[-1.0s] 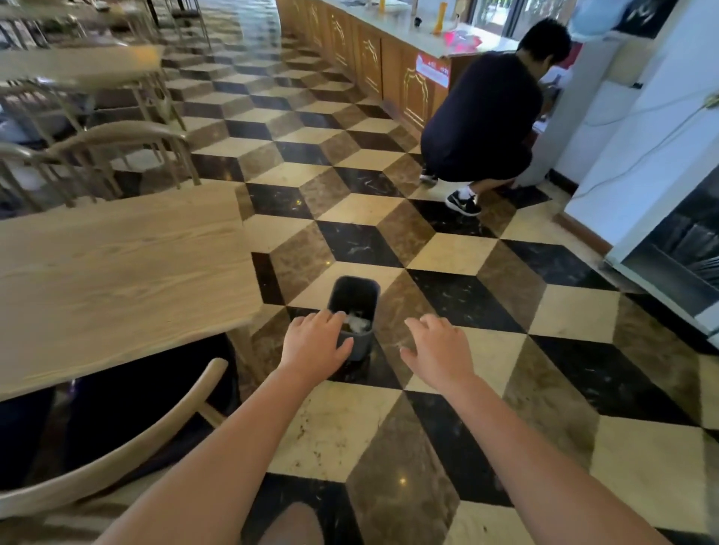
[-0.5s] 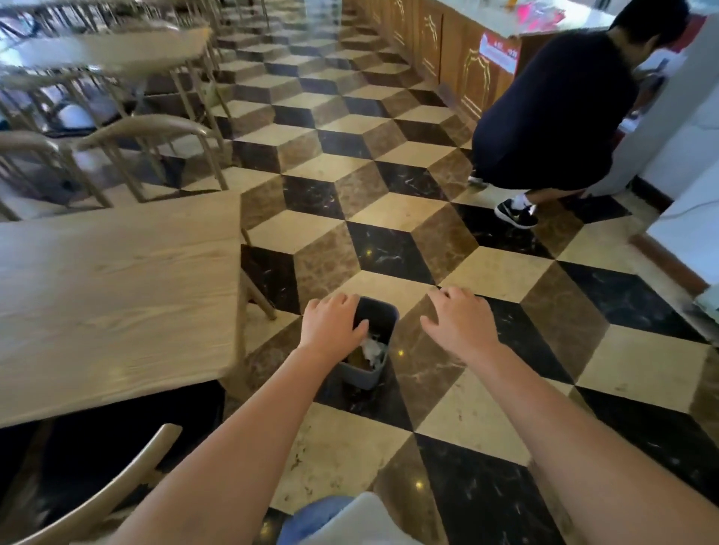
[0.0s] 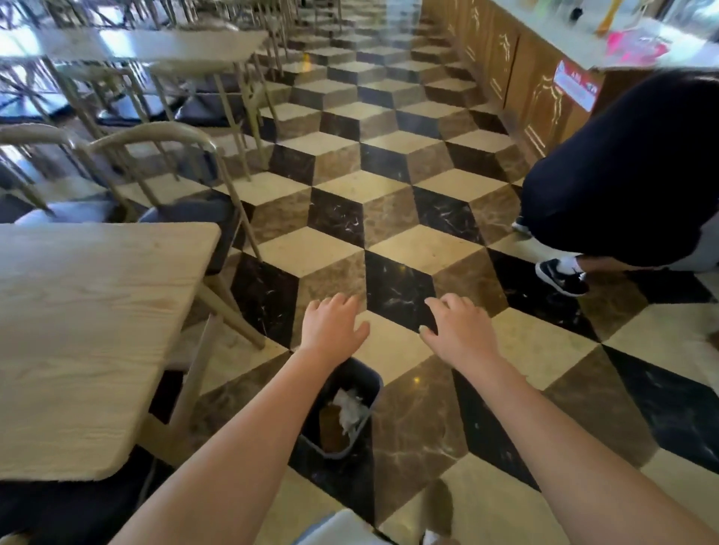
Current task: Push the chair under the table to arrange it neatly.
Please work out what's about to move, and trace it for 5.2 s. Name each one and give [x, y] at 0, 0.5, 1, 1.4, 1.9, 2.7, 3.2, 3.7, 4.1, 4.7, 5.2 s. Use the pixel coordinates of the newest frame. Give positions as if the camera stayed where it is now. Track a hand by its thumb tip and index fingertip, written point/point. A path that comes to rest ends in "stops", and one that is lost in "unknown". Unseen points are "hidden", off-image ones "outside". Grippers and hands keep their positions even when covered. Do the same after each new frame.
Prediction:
wooden chair with black seat: [180, 202] [180, 202] [180, 202] [180, 202] [180, 202] [180, 202] [177, 190] [179, 203] [178, 200] [163, 208] [148, 226]
left hand: [370, 319]/[359, 301] [407, 227]/[395, 221] [391, 148]/[380, 144] [360, 113]/[348, 111] [302, 91]/[291, 93] [211, 77]/[199, 82] [184, 92]/[178, 98] [179, 117]/[174, 126] [182, 123]/[184, 130] [163, 133]/[167, 144] [149, 153]/[152, 166]
right hand: [418, 323]/[426, 295] [439, 223]/[437, 208] [412, 146]/[410, 140] [374, 109]/[370, 105] [311, 88]/[305, 86] [214, 70]/[205, 70] [177, 87]/[165, 89] [168, 115]/[157, 120] [164, 119]/[161, 126] [150, 133]/[148, 141] [137, 154]/[134, 163]

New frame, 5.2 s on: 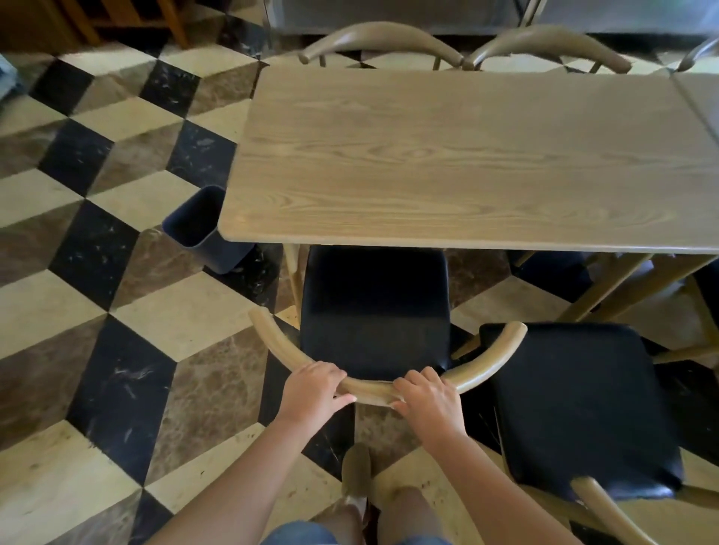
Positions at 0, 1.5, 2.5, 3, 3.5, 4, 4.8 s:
wooden chair with black seat: [376, 324] [377, 291] [398, 300] stops
wooden chair with black seat: [584, 412] [584, 412] [591, 418] [586, 417] [577, 397] [554, 349] [540, 313]
left hand: [360, 392]/[349, 365] [437, 347]/[425, 336] outside outside outside [691, 474]/[671, 445] [646, 361]/[633, 338]
right hand: [390, 396]/[392, 379] [460, 344]/[461, 333] outside outside outside outside [707, 362]/[708, 344]

